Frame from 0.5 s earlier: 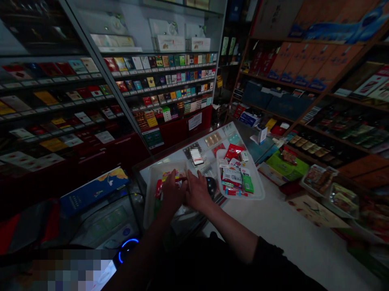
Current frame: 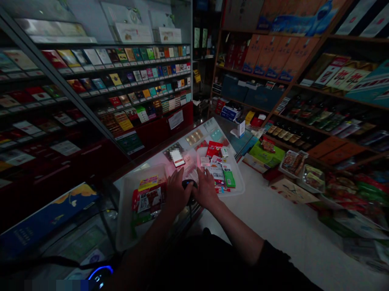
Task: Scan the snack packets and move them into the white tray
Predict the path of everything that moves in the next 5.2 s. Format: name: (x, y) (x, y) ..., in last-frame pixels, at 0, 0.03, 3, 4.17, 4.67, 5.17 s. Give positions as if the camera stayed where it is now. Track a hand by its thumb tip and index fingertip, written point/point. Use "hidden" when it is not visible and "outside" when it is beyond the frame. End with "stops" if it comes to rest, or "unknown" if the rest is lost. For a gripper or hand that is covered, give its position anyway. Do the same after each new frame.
small white snack packet: (205, 161) (205, 161) (209, 159) (188, 163) stops
left hand: (190, 182)/(184, 169) (192, 182)/(187, 168) (208, 161)/(209, 163) (178, 167)/(183, 165) (179, 170)/(183, 167) (183, 174)/(182, 167)
right hand: (193, 187)/(197, 168) (196, 186)/(199, 168) (216, 164)/(212, 165) (196, 167)/(192, 166) stops

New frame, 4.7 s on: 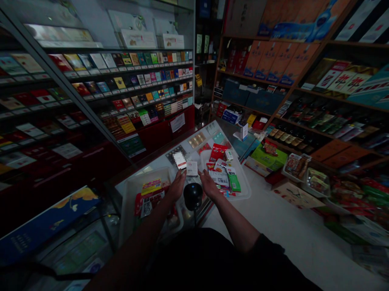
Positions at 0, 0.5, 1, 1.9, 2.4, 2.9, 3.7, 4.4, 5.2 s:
small white snack packet: (192, 168) (192, 167) (191, 169) (172, 172) (162, 188) (163, 181) stops
green and white snack packet: (233, 180) (233, 180) (233, 180) (233, 180) (233, 180) (233, 180) (233, 180) (232, 176) (228, 174)
left hand: (184, 173)/(188, 170) (187, 177)/(186, 170) (186, 181)/(185, 172) (165, 191)/(166, 179) (150, 205)/(154, 200) unknown
right hand: (201, 173)/(196, 171) (201, 172)/(198, 171) (199, 174)/(197, 172) (175, 181)/(177, 173) (153, 202)/(160, 189) (170, 194)/(177, 179) (227, 182)/(232, 176) (234, 169)/(231, 166) (239, 172)/(237, 171)

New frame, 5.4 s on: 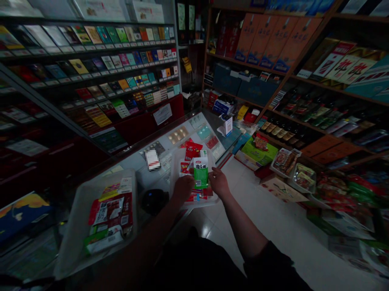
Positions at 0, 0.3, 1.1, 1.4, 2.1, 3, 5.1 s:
green and white snack packet: (201, 173) (196, 173) (162, 174) (160, 173) (158, 177) (155, 179) (108, 212)
left hand: (194, 181)/(195, 186) (186, 179)/(188, 181) (150, 181)/(152, 182) (147, 181)/(149, 182) (146, 183)/(148, 184) (142, 185)/(146, 185) (91, 209)/(93, 210)
right hand: (210, 175)/(205, 176) (202, 177)/(200, 180) (169, 178)/(168, 181) (166, 178)/(165, 179) (165, 181)/(163, 180) (162, 181)/(160, 181) (100, 221)/(110, 207)

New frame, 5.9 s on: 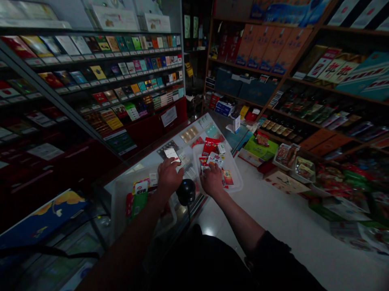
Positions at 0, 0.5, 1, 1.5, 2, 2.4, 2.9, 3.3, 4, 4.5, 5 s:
white snack packet with barcode: (206, 171) (206, 171) (210, 172) (211, 172) (209, 166) (203, 163) (192, 166) (190, 168) (162, 174) (145, 192) (148, 191)
left hand: (182, 169)/(181, 166) (204, 174)/(203, 173) (203, 173)/(202, 169) (201, 167)/(202, 166) (196, 164)/(197, 166) (189, 161)/(191, 163) (178, 164)/(180, 165) (176, 167)/(178, 169) (148, 175)/(149, 177) (129, 196)/(130, 198) (134, 192)/(133, 188)
right hand: (201, 176)/(202, 172) (219, 176)/(219, 171) (219, 171)/(219, 170) (221, 169)/(221, 171) (219, 163)/(218, 166) (214, 158)/(212, 161) (204, 162)/(202, 164) (201, 164)/(200, 166) (177, 169)/(176, 171) (158, 184)/(158, 183) (160, 184)/(161, 177)

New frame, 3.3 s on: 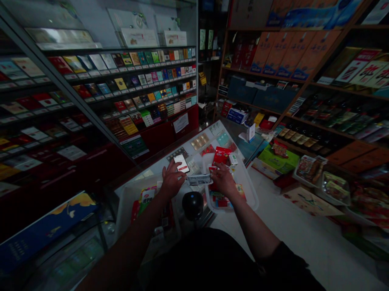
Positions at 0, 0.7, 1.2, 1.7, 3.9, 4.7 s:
white snack packet with barcode: (199, 179) (170, 185) (152, 202) stops
orange and red snack packet: (240, 192) (240, 192) (240, 192) (240, 192) (234, 186) (226, 170)
left hand: (185, 178)/(186, 179) (155, 184)/(157, 186) (135, 205)/(136, 207) (140, 200)/(140, 195) (231, 194)/(232, 193) (220, 185)/(225, 171)
right hand: (211, 175)/(210, 177) (185, 180)/(184, 181) (165, 194)/(165, 192) (167, 195)/(168, 187) (236, 190)/(238, 194) (228, 185)/(231, 164)

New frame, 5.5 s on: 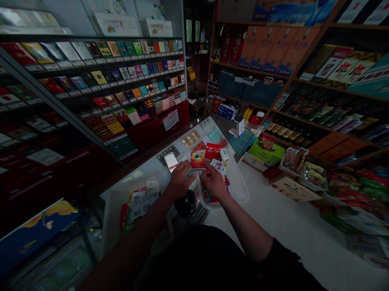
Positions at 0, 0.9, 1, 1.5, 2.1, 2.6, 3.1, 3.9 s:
orange and red snack packet: (198, 160) (179, 171) (179, 171) (178, 172) (180, 173) (173, 173) (138, 198) (112, 250)
left hand: (194, 174)/(193, 163) (172, 184)/(174, 174) (172, 185)/(174, 175) (171, 186)/(173, 177) (173, 186)/(174, 178) (167, 190)/(167, 180) (135, 220)/(134, 203) (117, 262)/(114, 241)
right hand: (202, 174)/(202, 162) (187, 178)/(186, 172) (187, 178)/(186, 172) (186, 178)/(185, 172) (188, 180)/(186, 174) (181, 182)/(179, 174) (149, 211)/(148, 194) (128, 272)/(127, 241)

